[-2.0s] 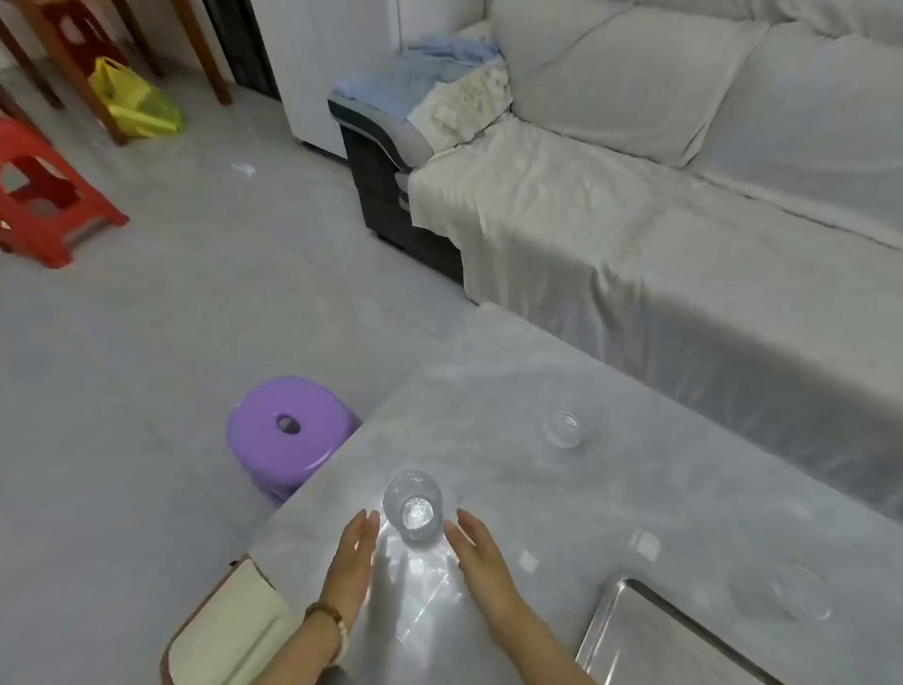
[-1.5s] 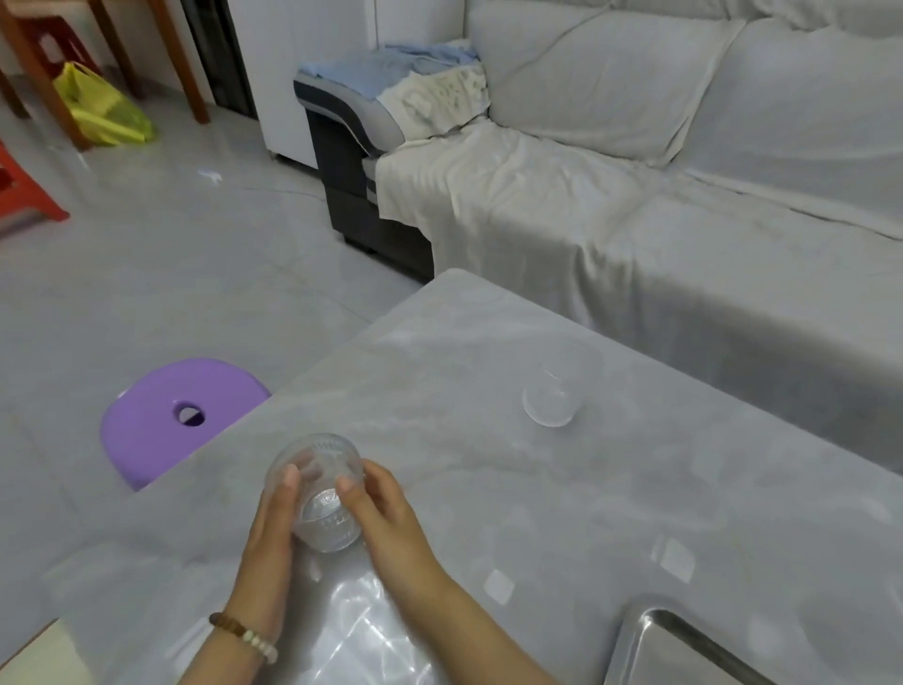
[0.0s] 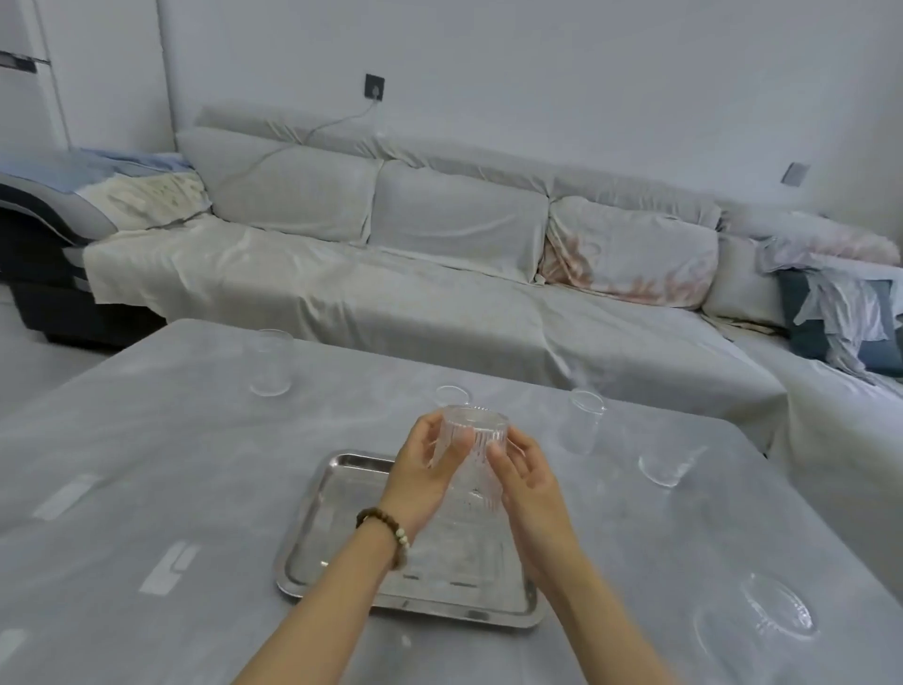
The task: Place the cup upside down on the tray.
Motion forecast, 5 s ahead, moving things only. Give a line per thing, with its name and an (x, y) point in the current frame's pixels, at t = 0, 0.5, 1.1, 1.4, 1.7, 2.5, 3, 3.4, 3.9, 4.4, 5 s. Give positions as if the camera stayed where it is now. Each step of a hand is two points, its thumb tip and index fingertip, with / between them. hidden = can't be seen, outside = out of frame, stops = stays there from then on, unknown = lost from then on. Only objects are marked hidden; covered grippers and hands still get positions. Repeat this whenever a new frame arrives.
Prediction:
clear ribbed glass cup: (471, 455) (505, 478) (501, 492) stops
clear ribbed glass cup: (269, 363) (269, 363) (269, 363) (269, 363) (269, 363) (269, 363) (270, 366) (291, 359) (455, 425) (520, 538) (503, 554)
left hand: (475, 430)/(465, 415) (505, 454)/(505, 431) (501, 478)/(495, 445) (494, 476)/(485, 453) (376, 435)/(364, 416) (248, 372)/(222, 358) (270, 353)/(261, 346) (260, 326)/(281, 335) (412, 404)/(428, 420) (479, 500)/(487, 510) (476, 515)/(476, 521)
right hand: (485, 449)/(486, 421) (506, 482)/(521, 447) (504, 506)/(522, 465) (508, 501)/(528, 455) (473, 447)/(491, 404) (268, 388)/(303, 357) (269, 387)/(285, 362) (283, 374)/(308, 347) (461, 449)/(482, 401) (510, 550)/(532, 482) (488, 561)/(510, 495)

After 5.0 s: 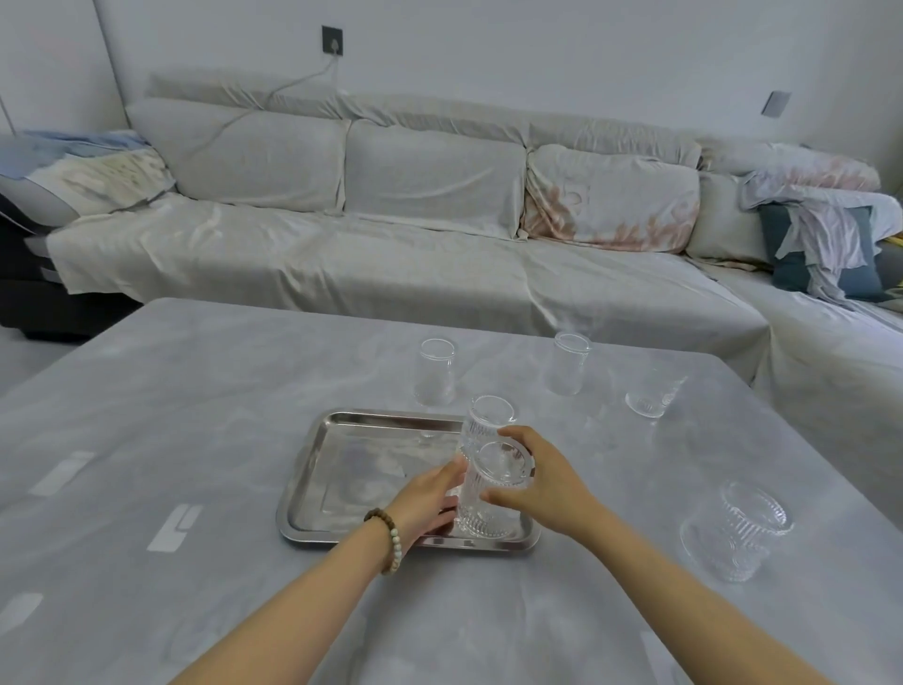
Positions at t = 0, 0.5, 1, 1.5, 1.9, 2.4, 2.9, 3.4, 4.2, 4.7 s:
clear ribbed glass cup: (436, 370) (436, 370) (436, 370) (436, 370) (436, 371) (424, 400) (421, 419) (428, 430) stops
left hand: (464, 453)/(467, 462) (488, 427)/(464, 411) (483, 420)/(465, 408) (382, 374)/(380, 376) (380, 376)/(379, 377) (405, 398)/(393, 368) (421, 436)/(404, 388) (435, 442)/(416, 395) (487, 399)/(453, 349) (702, 491)/(665, 438)
right hand: (479, 494)/(497, 432) (512, 430)/(512, 417) (514, 426)/(516, 414) (438, 351)/(459, 328) (421, 362)/(444, 328) (418, 404)/(428, 355) (414, 426)/(422, 367) (442, 396)/(448, 369) (576, 407)/(568, 381) (764, 501)/(769, 461)

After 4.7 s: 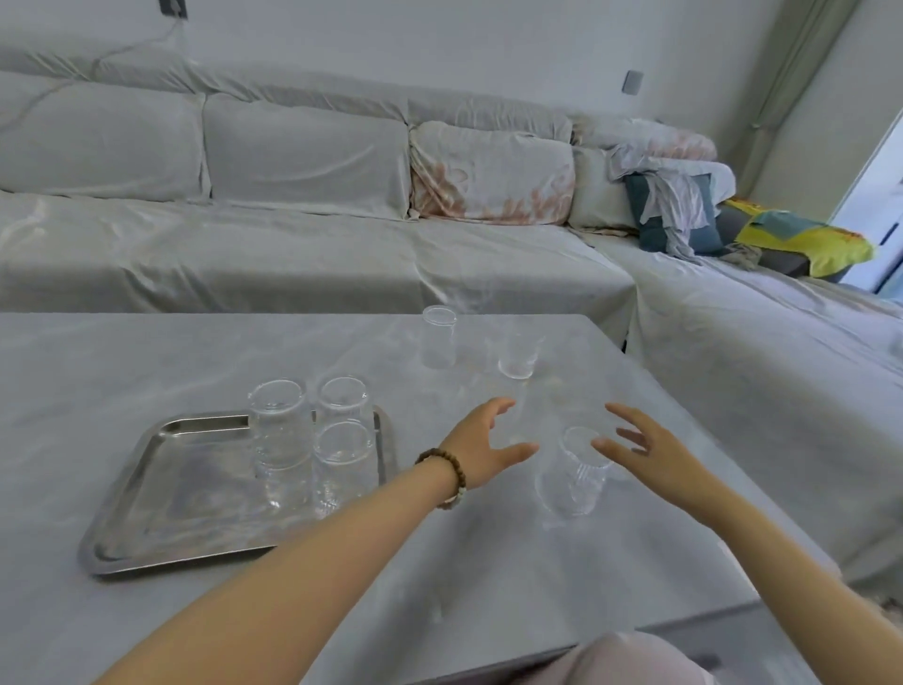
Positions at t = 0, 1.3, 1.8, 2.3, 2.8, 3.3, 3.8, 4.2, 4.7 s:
clear ribbed glass cup: (281, 425) (281, 425) (281, 425) (276, 423) (277, 423) (280, 406) stops
clear ribbed glass cup: (576, 470) (334, 326) (163, 402) (195, 424) (208, 427) (208, 414) stops
left hand: (538, 442)/(513, 398) (351, 331)/(341, 293) (181, 402)/(165, 359) (211, 421)/(193, 382) (222, 425)/(206, 388) (220, 357)/(194, 326) (390, 322)/(371, 306) (438, 329)/(417, 311) (455, 334)/(438, 313)
right hand: (590, 441)/(600, 404) (355, 315)/(359, 287) (196, 361)/(196, 356) (269, 435)/(268, 373) (267, 433)/(268, 373) (313, 374)/(327, 330) (456, 327)/(470, 313) (450, 323)/(453, 321) (451, 324)/(454, 321)

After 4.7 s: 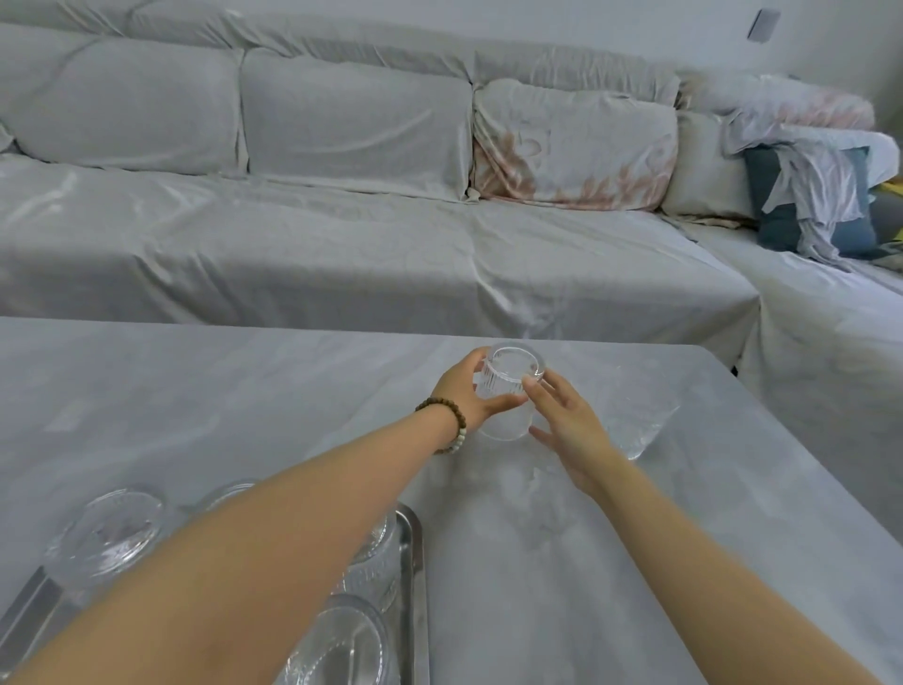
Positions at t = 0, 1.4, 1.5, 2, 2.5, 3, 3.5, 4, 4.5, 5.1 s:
clear ribbed glass cup: (508, 391) outside outside outside outside stops
clear ribbed glass cup: (642, 422) (642, 422) (642, 422) (642, 422) (642, 422) (642, 422) (642, 422) (634, 417) (588, 397) outside
left hand: (529, 392)/(502, 351) outside/(59, 651) outside/(88, 648) outside/(184, 619) (110, 662)/(127, 557) (492, 407)/(461, 360) (628, 425)/(588, 375) (664, 426)/(619, 366) (584, 364)/(528, 346) outside
right hand: (523, 377)/(526, 366) outside/(222, 649) outside/(227, 648) outside/(206, 672) outside/(233, 641) (663, 471)/(698, 435) (605, 451)/(639, 414) (603, 448)/(634, 422) (588, 463)/(610, 384) outside/(60, 437)

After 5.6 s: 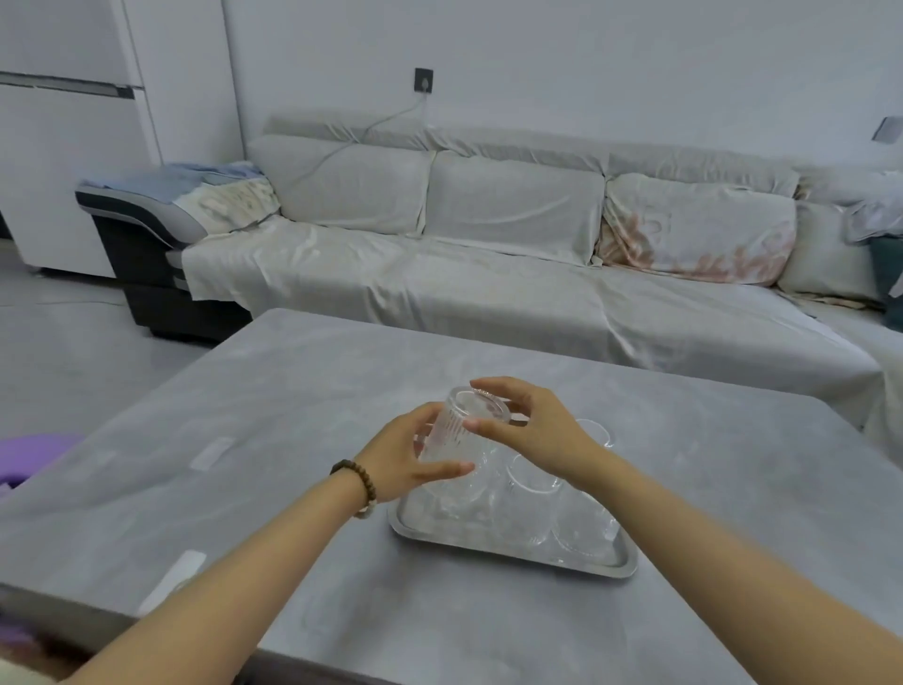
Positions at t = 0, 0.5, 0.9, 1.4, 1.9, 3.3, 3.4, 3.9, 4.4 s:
clear ribbed glass cup: (463, 441) (454, 471) (466, 485) stops
left hand: (476, 462)/(468, 411) (471, 498)/(445, 442) (482, 510)/(456, 454) (485, 504)/(443, 428) (484, 520)/(441, 421) (521, 525)/(529, 430) (519, 521)/(528, 428) (516, 516)/(526, 427) (520, 498)/(486, 405)
right hand: (462, 419)/(464, 383) (506, 471)/(496, 444) (503, 477)/(495, 444) (536, 491)/(554, 418) (567, 545)/(603, 445) (567, 537)/(546, 446) (570, 536)/(548, 448) (564, 532)/(546, 445) (538, 494)/(550, 422)

